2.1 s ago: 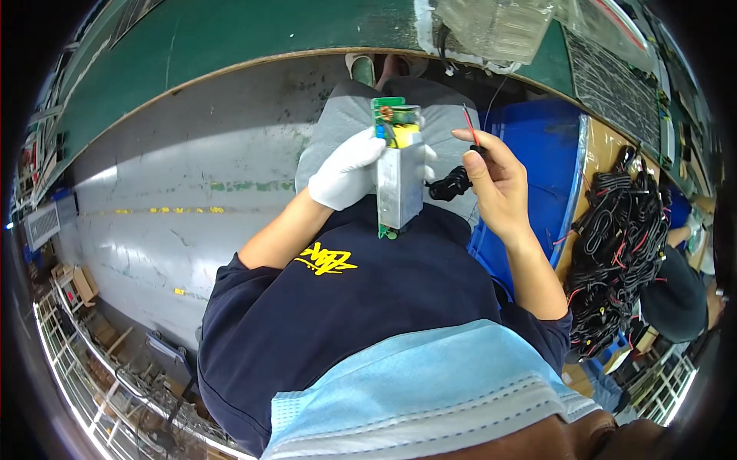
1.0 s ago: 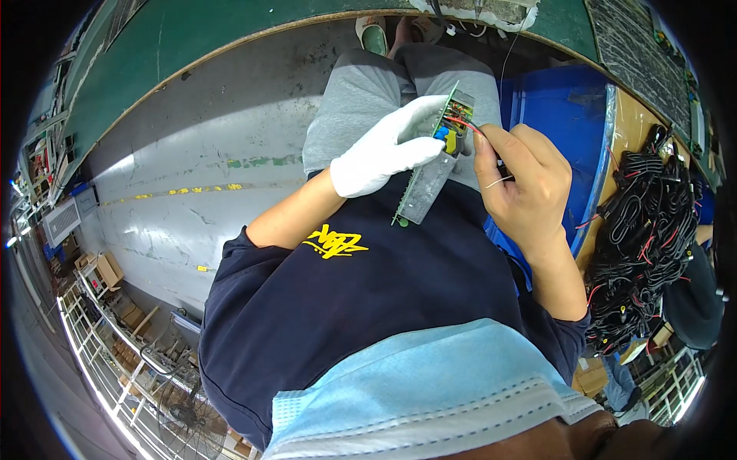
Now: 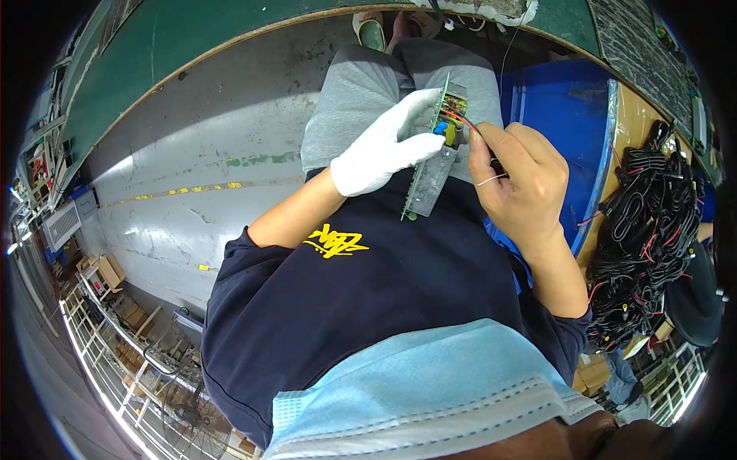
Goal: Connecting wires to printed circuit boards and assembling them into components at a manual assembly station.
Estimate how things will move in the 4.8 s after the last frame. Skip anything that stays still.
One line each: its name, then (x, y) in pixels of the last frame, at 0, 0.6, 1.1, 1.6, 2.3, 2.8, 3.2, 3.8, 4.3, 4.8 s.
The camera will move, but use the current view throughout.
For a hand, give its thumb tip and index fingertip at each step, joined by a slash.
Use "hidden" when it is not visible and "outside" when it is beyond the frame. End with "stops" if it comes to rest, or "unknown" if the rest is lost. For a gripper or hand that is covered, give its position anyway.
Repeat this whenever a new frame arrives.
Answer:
green circuit board with metal heatsink: (435, 153) (438, 157) (436, 157) (424, 157) (426, 145) (432, 124) (440, 101) (444, 87) stops
coiled black cable with red lead: hidden (498, 167) (499, 163) (480, 120) (489, 112) (492, 88) hidden hidden hidden hidden
thin silver solder wire: hidden (496, 179) (503, 168) hidden hidden hidden (550, 71) (529, 29) (513, 22) (501, 16)
left hand: (445, 142)/(439, 92) (445, 141)/(447, 93) (446, 145)/(445, 94) (439, 130)/(460, 100) (443, 119)/(476, 90) (452, 98)/(471, 81) (469, 77)/(473, 60) (470, 62)/(476, 47) (474, 66)/(477, 41) (473, 66)/(476, 38)

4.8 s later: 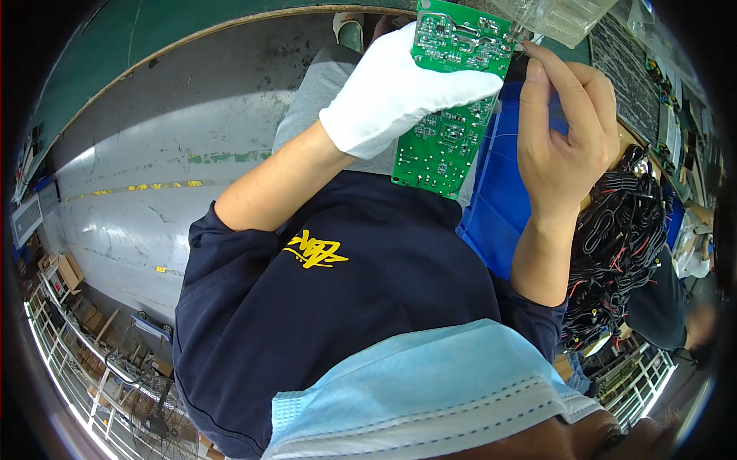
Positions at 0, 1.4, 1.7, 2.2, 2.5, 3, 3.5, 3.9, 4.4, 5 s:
green circuit board with metal heatsink: (453, 99) (449, 92) (448, 90) (449, 90) (449, 91) (422, 113) (312, 140) hidden hidden hidden
thin silver solder wire: (524, 46) (527, 57) (526, 54) (521, 49) (519, 47) (563, 133) hidden hidden hidden hidden
left hand: (485, 87)/(489, 59) (496, 84)/(490, 53) (494, 84)/(491, 50) (489, 77)/(489, 52) (485, 81)/(489, 49) (458, 95)/(461, 68) (320, 88)/(354, 70) (66, 100)/(100, 49) unknown
right hand: (532, 63)/(529, 49) (534, 74)/(544, 65) (533, 70)/(541, 59) (529, 64)/(535, 51) (523, 60)/(529, 47) (559, 141)/(566, 138) (455, 163)/(452, 170) (438, 167)/(434, 176) (459, 153)/(450, 162) (459, 155)/(452, 161)

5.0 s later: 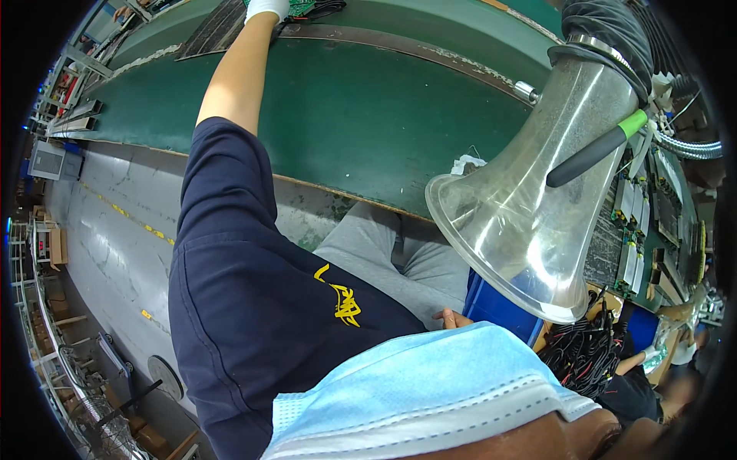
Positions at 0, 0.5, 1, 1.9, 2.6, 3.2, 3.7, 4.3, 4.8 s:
coiled black cable with red lead: (327, 7) (342, 15) stops
green circuit board with metal heatsink: hidden hidden hidden hidden hidden hidden hidden (638, 333) (634, 264)
coiled black cable with red lead: hidden hidden hidden (531, 432) (591, 412) (556, 438) (442, 318) hidden hidden
left hand: outside (284, 26)/(281, 6) (334, 149)/(340, 125) (333, 163)/(341, 143) (334, 167)/(343, 149) (338, 168)/(346, 153) (344, 175)/(349, 153) (549, 379)/(559, 363) (627, 291)/(635, 272)
right hand: (448, 312)/(442, 314) (454, 327)/(447, 332) (597, 401)/(593, 394) (540, 425)/(535, 422) (608, 413)/(607, 407) (595, 457)/(603, 423) (453, 306)/(452, 297) (462, 311)/(468, 299) (448, 325)/(458, 298)

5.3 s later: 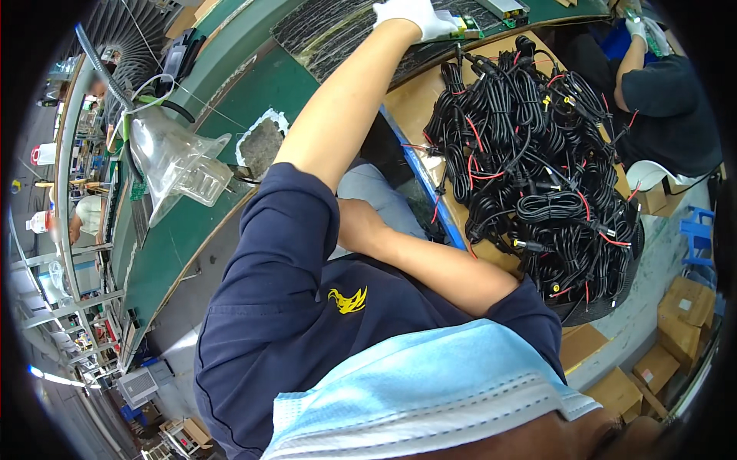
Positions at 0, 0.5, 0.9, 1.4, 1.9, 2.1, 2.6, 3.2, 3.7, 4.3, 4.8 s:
green circuit board with metal heatsink: (443, 28) (424, 68) (261, 268) (249, 262) (251, 261) (258, 257) (261, 256) (264, 249) stops
coiled black cable with red lead: hidden hidden hidden (313, 238) (292, 234) (293, 237) (296, 238) (301, 244) (306, 247) stops
left hand: (455, 30)/(429, 10) (435, 48)/(421, 64) (284, 236)/(316, 235) (260, 239)/(278, 222) (273, 253)/(300, 221) (282, 252)/(308, 220) (288, 254)/(310, 219) (301, 257)/(304, 214) (293, 256)/(297, 211) (294, 257)/(296, 210) (304, 258)/(292, 210)
right hand: (328, 223)/(328, 217) (327, 222)/(329, 216) (339, 219)/(338, 210) (314, 213)/(317, 213) (300, 222)/(296, 220) (299, 228)/(294, 225) (301, 230)/(295, 227) (304, 231)/(305, 229) (307, 231)/(307, 235) stops

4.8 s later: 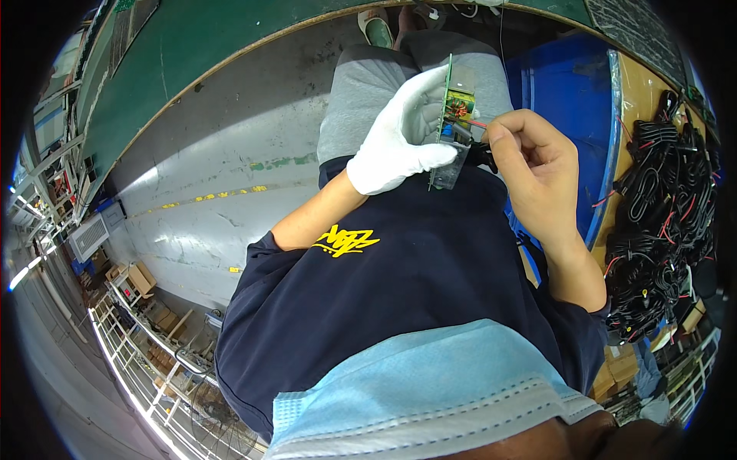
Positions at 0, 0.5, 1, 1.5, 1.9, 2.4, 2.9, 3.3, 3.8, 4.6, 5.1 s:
green circuit board with metal heatsink: (453, 128) (452, 126) (449, 125) (449, 125) (452, 125) (450, 124) (450, 127) (449, 131) (453, 139) (454, 139) (440, 145)
coiled black cable with red lead: (481, 158) (479, 166) (475, 171) (472, 173) (472, 175) (470, 176) (473, 170) (477, 163) (478, 161) (476, 158) (474, 147)
left hand: (458, 163)/(444, 69) (457, 159)/(442, 67) (456, 156)/(437, 65) (457, 155)/(438, 67) (457, 160)/(440, 67) (459, 159)/(437, 65) (457, 161)/(443, 73) (457, 158)/(447, 78) (458, 159)/(450, 83) stops
right hand: (493, 132)/(486, 140) (489, 123)/(480, 142) (490, 117)/(479, 139) (490, 119)/(478, 141) (489, 122)/(477, 144) (484, 128)/(471, 148) (484, 130)/(476, 146) (483, 129)/(478, 144) (472, 131)/(476, 150) (473, 127)/(472, 148) (476, 118)/(475, 135)

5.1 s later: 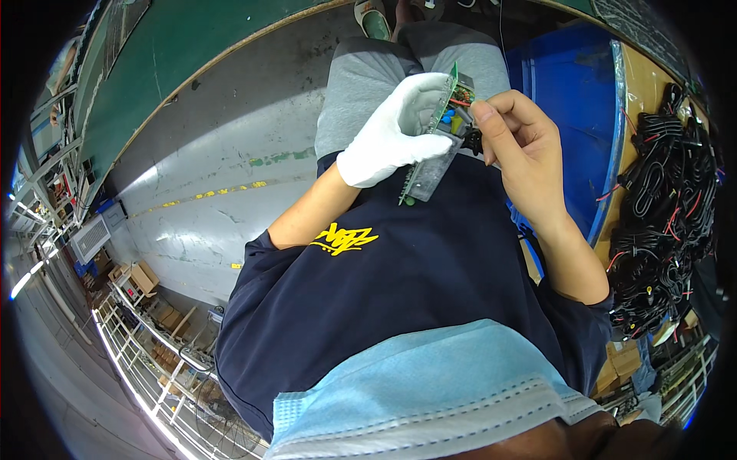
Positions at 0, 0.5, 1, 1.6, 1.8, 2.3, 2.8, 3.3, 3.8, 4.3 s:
green circuit board with metal heatsink: (439, 138) (434, 155) (420, 130) (406, 126) (411, 121) (422, 90) (425, 66) (426, 63) (425, 62) hidden
coiled black cable with red lead: (473, 140) (477, 124) (482, 89) (472, 75) (472, 67) hidden hidden hidden hidden hidden
thin silver solder wire: hidden hidden hidden hidden hidden (576, 59) outside outside outside outside
left hand: (452, 148)/(448, 77) (445, 142)/(466, 90) (435, 103)/(469, 75) (415, 91)/(455, 77) (420, 87)/(455, 70) (436, 62)/(462, 42) (441, 41)/(458, 19) stops
right hand: (475, 110)/(474, 127) (484, 96)/(476, 108) (482, 69)/(473, 64) (472, 56)/(459, 57) (470, 52)/(458, 52) (536, 42)/(495, 45) (516, 1)/(523, 0) outside outside outside

